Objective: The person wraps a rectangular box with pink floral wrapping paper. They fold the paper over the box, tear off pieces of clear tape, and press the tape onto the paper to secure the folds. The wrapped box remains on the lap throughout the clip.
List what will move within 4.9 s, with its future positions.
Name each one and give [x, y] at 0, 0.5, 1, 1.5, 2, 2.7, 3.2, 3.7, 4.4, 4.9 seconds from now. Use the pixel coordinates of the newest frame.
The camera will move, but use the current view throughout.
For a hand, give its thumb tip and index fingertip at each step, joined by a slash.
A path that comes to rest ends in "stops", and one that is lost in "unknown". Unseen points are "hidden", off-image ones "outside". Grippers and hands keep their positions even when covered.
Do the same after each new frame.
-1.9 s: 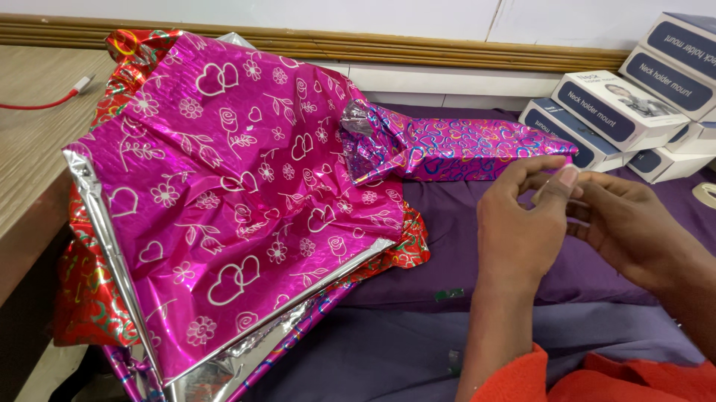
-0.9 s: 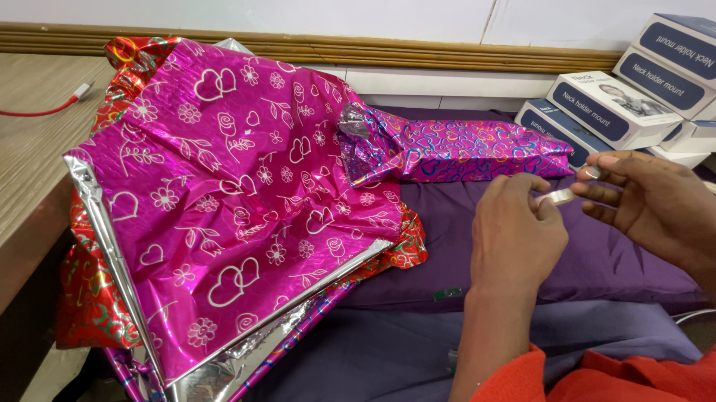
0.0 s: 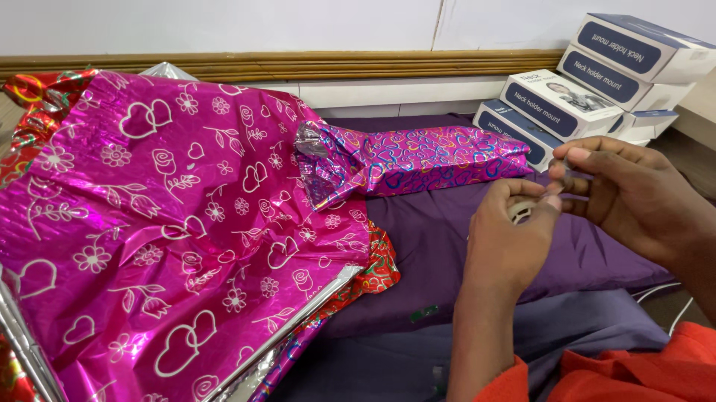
clear tape roll with white core: [521, 210] [525, 213] [528, 207] [512, 199] [502, 237] [525, 272] [513, 245] [517, 243] [525, 249] [528, 251]
left hand: [550, 204]/[535, 197] [553, 192]/[534, 186] [561, 195]/[549, 188] [547, 198]/[539, 185] [516, 199]/[508, 192] [540, 244]/[502, 208] [526, 213]/[484, 183] [527, 209]/[491, 189] [540, 213]/[505, 192] [542, 216]/[510, 198]
right hand: [581, 150]/[560, 155] [590, 144]/[568, 147] [571, 128]/[554, 131] [550, 124]/[534, 129] [498, 244]/[491, 229] [484, 250]/[489, 237] [509, 223]/[503, 213] [532, 213]/[520, 206] [534, 216]/[522, 210] [536, 218]/[525, 210]

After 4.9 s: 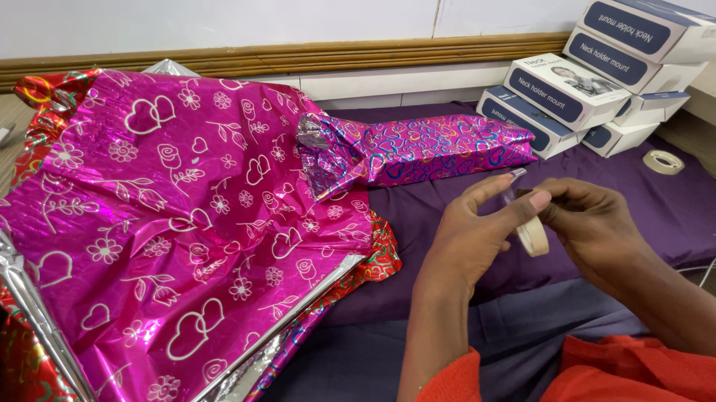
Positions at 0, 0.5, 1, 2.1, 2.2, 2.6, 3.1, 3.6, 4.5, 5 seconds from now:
clear tape roll with white core: [531, 234] [531, 232] [535, 236] [534, 223] [540, 219] [523, 256] [529, 261] [528, 256] [530, 239] [530, 233]
small metal razor blade: [524, 194] [523, 193] [522, 193] [543, 172] [544, 172] [545, 200] [528, 215] [539, 214] [555, 245] hidden
left hand: [544, 198]/[514, 182] [539, 193]/[514, 181] [538, 196]/[519, 183] [557, 187]/[512, 158] [560, 191]/[515, 157] [557, 241]/[508, 180] [567, 247]/[520, 177] [563, 243]/[520, 174] [564, 225]/[501, 149] [568, 222]/[505, 141]
right hand: [541, 201]/[530, 194] [537, 207]/[527, 200] [533, 206]/[525, 201] [557, 182]/[551, 172] [560, 186]/[554, 174] [564, 211]/[549, 198] [550, 227]/[539, 212] [562, 229]/[554, 215] [572, 250]/[561, 236] [534, 179]/[518, 178]

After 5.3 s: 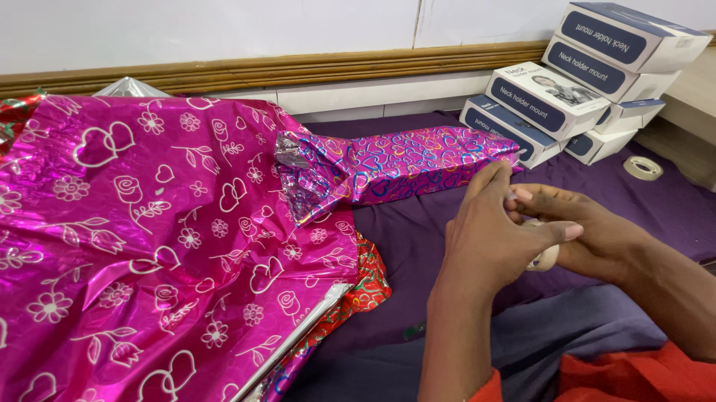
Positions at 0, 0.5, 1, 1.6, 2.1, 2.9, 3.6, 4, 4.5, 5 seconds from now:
clear tape roll with white core: [543, 255] [540, 238] [485, 238] [438, 237] stops
short strip of clear tape: hidden hidden [555, 167] [540, 168] [537, 209] [551, 227] [539, 231] [544, 219] [532, 226] [514, 212]
left hand: [580, 233]/[498, 161] [578, 220]/[506, 164] [493, 243]/[470, 208] [537, 175]/[496, 170] [534, 191]/[529, 200] [549, 214]/[541, 212] [530, 223]/[525, 211] [489, 226]/[492, 214] [529, 217]/[520, 208] [510, 209]/[513, 202]
right hand: [523, 185]/[499, 197] [524, 184]/[506, 195] [553, 177]/[553, 184] [551, 178]/[555, 192] [541, 214]/[561, 227] [556, 233]/[559, 237] [544, 236]/[553, 249] [551, 221]/[566, 240] [541, 229]/[539, 238] [524, 212]/[531, 222]

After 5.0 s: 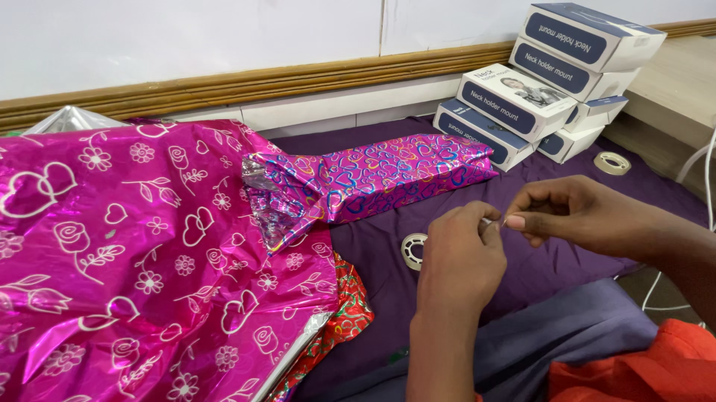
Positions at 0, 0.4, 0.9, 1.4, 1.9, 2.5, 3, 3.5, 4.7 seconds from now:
short strip of clear tape: [496, 222] [463, 216] [451, 190] [488, 193] [491, 193] [490, 206] [495, 195] [495, 197] [493, 206]
left hand: [492, 221]/[494, 213] [457, 214]/[449, 217] [395, 178]/[390, 181] [477, 192]/[477, 182] [485, 191]/[485, 179] [491, 211]/[487, 207] [489, 198]/[501, 191] [488, 202]/[505, 198] [485, 201]/[476, 190]
right hand: [506, 221]/[514, 229] [470, 218]/[469, 225] [468, 183]/[474, 196] [496, 185]/[499, 206] [501, 191]/[492, 197] [496, 204]/[496, 211] [507, 199]/[502, 207] [507, 195]/[501, 210] [502, 208]/[501, 216]

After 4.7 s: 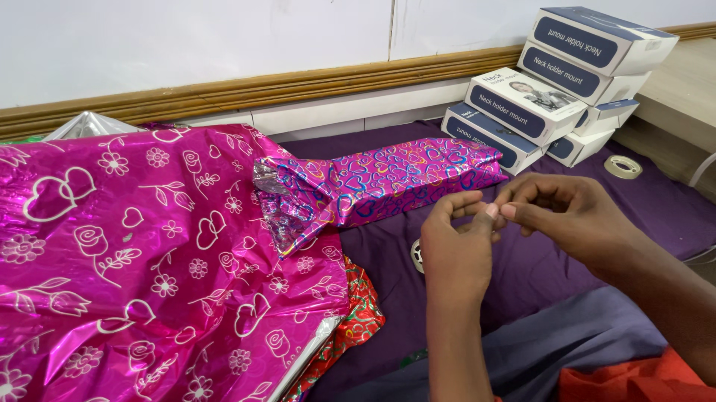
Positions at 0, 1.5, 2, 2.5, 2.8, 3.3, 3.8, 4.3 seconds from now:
short strip of clear tape: [499, 210] [469, 225] [465, 232] [477, 211] [491, 208] [480, 215] [480, 191] [482, 206]
left hand: [491, 205]/[481, 195] [452, 228]/[440, 217] [456, 237]/[437, 228] [463, 211]/[446, 202] [476, 192]/[471, 193] [462, 195]/[456, 191] [406, 217]/[420, 213] [468, 198]/[464, 196]
right hand: [508, 212]/[507, 220] [484, 223]/[470, 228] [480, 233]/[465, 233] [509, 208]/[487, 213] [520, 201]/[500, 209] [501, 215]/[485, 217] [515, 186]/[497, 192] [505, 202]/[489, 210]

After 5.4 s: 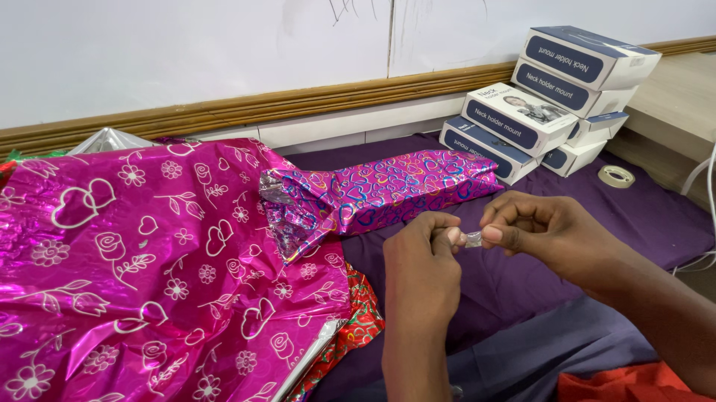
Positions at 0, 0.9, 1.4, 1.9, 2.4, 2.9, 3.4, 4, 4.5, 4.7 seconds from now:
short strip of clear tape: [473, 238] [471, 243] [478, 232] [487, 225] [480, 199] [451, 119] [460, 133] [467, 127] [461, 139] [463, 140]
left hand: [454, 227]/[456, 222] [452, 236]/[455, 236] [447, 238]/[452, 248] [494, 224]/[474, 221] [469, 192]/[470, 193] [442, 121]/[430, 126] [465, 131]/[456, 142] [462, 121]/[453, 130] [459, 128]/[450, 147] [461, 131]/[453, 147]
right hand: [491, 234]/[489, 242] [485, 245]/[495, 249] [495, 227]/[495, 235] [512, 215]/[506, 224] [501, 193]/[493, 201] [474, 120]/[465, 103] [464, 135]/[462, 128] [476, 125]/[471, 128] [464, 143]/[463, 139] [466, 145]/[470, 148]

